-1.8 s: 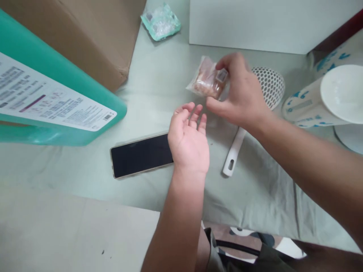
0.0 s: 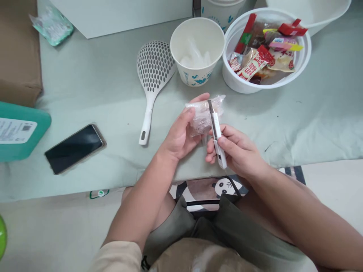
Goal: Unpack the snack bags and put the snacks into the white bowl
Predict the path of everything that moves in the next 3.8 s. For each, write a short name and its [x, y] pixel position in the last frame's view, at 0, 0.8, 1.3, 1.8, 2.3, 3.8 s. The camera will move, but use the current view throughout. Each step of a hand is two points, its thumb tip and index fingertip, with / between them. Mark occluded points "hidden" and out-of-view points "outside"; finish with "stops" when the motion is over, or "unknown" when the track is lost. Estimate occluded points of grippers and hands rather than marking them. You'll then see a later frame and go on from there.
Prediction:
small cream and red snack packet: [203, 116] [194, 112] [185, 105] [148, 90] [187, 113] [205, 138]
clear plastic wrap: [204, 115] [194, 110] [185, 104] [148, 89] [187, 111] [203, 143]
white utility knife: [217, 136] [206, 141] [202, 145] [202, 148] [235, 119] [227, 117]
left hand: [198, 102]/[208, 97] [183, 95]/[194, 91] [164, 89]/[179, 80] [121, 88]/[130, 76] [176, 99]/[187, 84] [209, 151]/[209, 105]
right hand: [215, 137]/[209, 138] [203, 141]/[198, 143] [196, 147]/[194, 148] [196, 148]/[193, 151] [228, 125]/[229, 114] [213, 131]/[212, 134]

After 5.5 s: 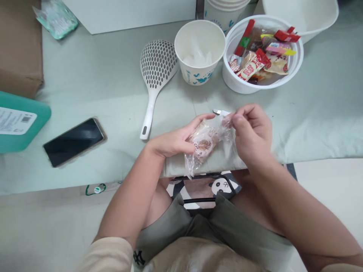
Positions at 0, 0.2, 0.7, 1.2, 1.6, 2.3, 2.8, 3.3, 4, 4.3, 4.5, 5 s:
small cream and red snack packet: [204, 143] [206, 145] [205, 141] [202, 146] [200, 143] [191, 124] [189, 115] [184, 107] [195, 121] [192, 118] [190, 117] [193, 115]
clear plastic wrap: [207, 142] [210, 140] [209, 135] [199, 147] [199, 142] [195, 127] [200, 108] [197, 109] [206, 125] [208, 122] stops
left hand: [204, 154]/[218, 117] [201, 155]/[221, 126] [205, 141]/[216, 127] [206, 137]/[213, 132] [202, 135]/[211, 130] [187, 118]/[198, 109] [185, 110]/[194, 98] [179, 102]/[189, 90] [193, 118]/[202, 109] [187, 112]/[197, 103] [184, 113]/[195, 102] [186, 114]/[196, 101]
right hand: [232, 115]/[232, 122] [242, 104]/[243, 113] [232, 110]/[237, 110] [215, 131]/[208, 130] [212, 130]/[208, 130] [222, 127]/[218, 130] [228, 124]/[223, 112] [212, 136]/[207, 138] [233, 107]/[228, 118] [245, 98]/[239, 116] [255, 94]/[247, 113] [228, 110]/[224, 112]

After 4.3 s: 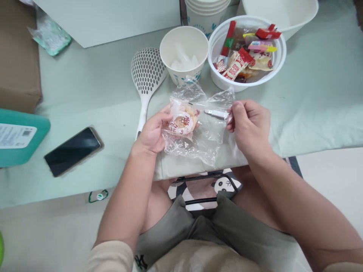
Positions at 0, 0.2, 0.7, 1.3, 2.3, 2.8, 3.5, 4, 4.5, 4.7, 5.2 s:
small cream and red snack packet: [183, 120] [180, 119] [183, 118] [195, 130] [196, 135] [194, 131] [204, 120] [208, 117] [199, 131] stops
clear plastic wrap: [199, 123] [199, 125] [199, 124] [201, 132] [196, 136] [199, 132] [207, 119] [205, 120] [197, 136] [196, 139] [200, 139]
left hand: [176, 115]/[186, 106] [173, 116]/[184, 104] [176, 117]/[185, 104] [191, 128]/[197, 112] [188, 121]/[174, 124] [176, 119]/[175, 124] [179, 135]/[180, 132] [157, 115]/[159, 137] [173, 153]/[177, 132] [168, 144]/[168, 132] [173, 115]/[171, 128]
right hand: [231, 97]/[228, 115] [240, 92]/[236, 111] [214, 111]/[214, 112] [198, 130]/[209, 112] [192, 133]/[201, 121] [196, 130]/[205, 119] [210, 116]/[221, 106] [212, 113]/[224, 102] [204, 124]/[210, 108] [211, 127]/[211, 107] [226, 120]/[224, 101]

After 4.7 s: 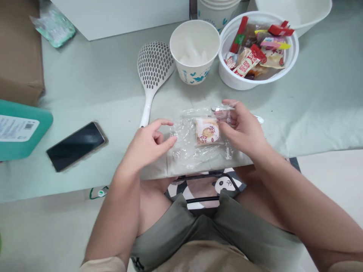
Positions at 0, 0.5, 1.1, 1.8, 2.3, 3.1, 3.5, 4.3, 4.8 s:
small cream and red snack packet: [208, 131] [207, 129] [207, 129] [207, 129] [207, 129] [210, 125] [235, 99] [242, 42] [242, 42]
left hand: [175, 140]/[175, 128] [181, 111]/[178, 124] [166, 109]/[164, 114] [182, 158]/[181, 167] [182, 148]/[182, 152] [192, 144]/[187, 117] [191, 145]/[185, 117] [192, 143]/[186, 119] [183, 116]/[184, 97]
right hand: [218, 124]/[219, 104] [233, 117]/[233, 99] [245, 115]/[247, 100] [236, 149]/[237, 155] [241, 139]/[246, 147] [210, 138]/[206, 114] [225, 120]/[236, 94] [243, 100]/[242, 85] [226, 115]/[223, 109]

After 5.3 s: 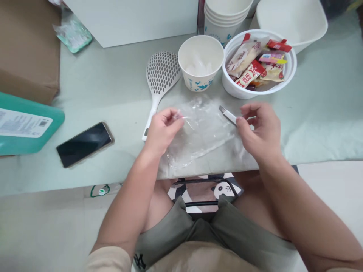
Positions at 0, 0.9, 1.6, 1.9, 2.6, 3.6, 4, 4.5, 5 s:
clear plastic wrap: [201, 134] [197, 131] [202, 130] [202, 131] [205, 133] [204, 140] [203, 136] [205, 125] [204, 123]
left hand: [183, 122]/[180, 120] [169, 115]/[160, 120] [173, 117]/[172, 115] [177, 120]/[172, 110] [177, 130]/[174, 121] [170, 114]/[165, 116] [169, 108]/[163, 114] [186, 115]/[174, 106] [185, 114]/[182, 115]
right hand: [236, 120]/[238, 112] [224, 119]/[223, 119] [240, 111]/[241, 108] [236, 112]/[239, 105] [228, 130]/[232, 109] [238, 111]/[241, 110] [218, 124]/[226, 124] [224, 106]/[225, 116] [219, 125]/[221, 123]

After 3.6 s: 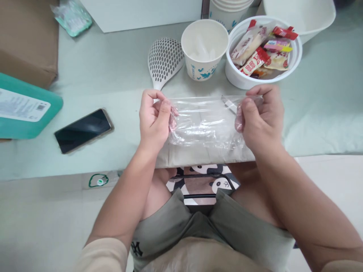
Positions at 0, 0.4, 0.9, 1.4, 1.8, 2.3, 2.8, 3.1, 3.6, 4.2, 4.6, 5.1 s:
clear plastic wrap: [205, 122] [204, 120] [207, 111] [205, 110] [215, 114] [213, 113] [210, 110] [209, 114] [208, 111] [196, 113] [196, 111] [203, 114]
left hand: [171, 96]/[166, 101] [170, 91]/[163, 99] [187, 102]/[175, 93] [186, 101]/[183, 102] [189, 111]/[187, 107] [181, 109]/[183, 104] [186, 110]/[179, 99] [186, 113]/[181, 109] [167, 98]/[173, 116] [178, 105]/[160, 94] [179, 106]/[163, 90] [178, 109]/[173, 108]
right hand: [241, 95]/[243, 96] [220, 112]/[227, 111] [226, 93]/[227, 104] [220, 113]/[222, 111] [233, 105]/[233, 106] [238, 102]/[235, 101] [238, 101]/[240, 95] [233, 104]/[239, 106] [247, 99]/[244, 109] [224, 115]/[224, 106] [217, 121]/[225, 119] [227, 108]/[232, 109]

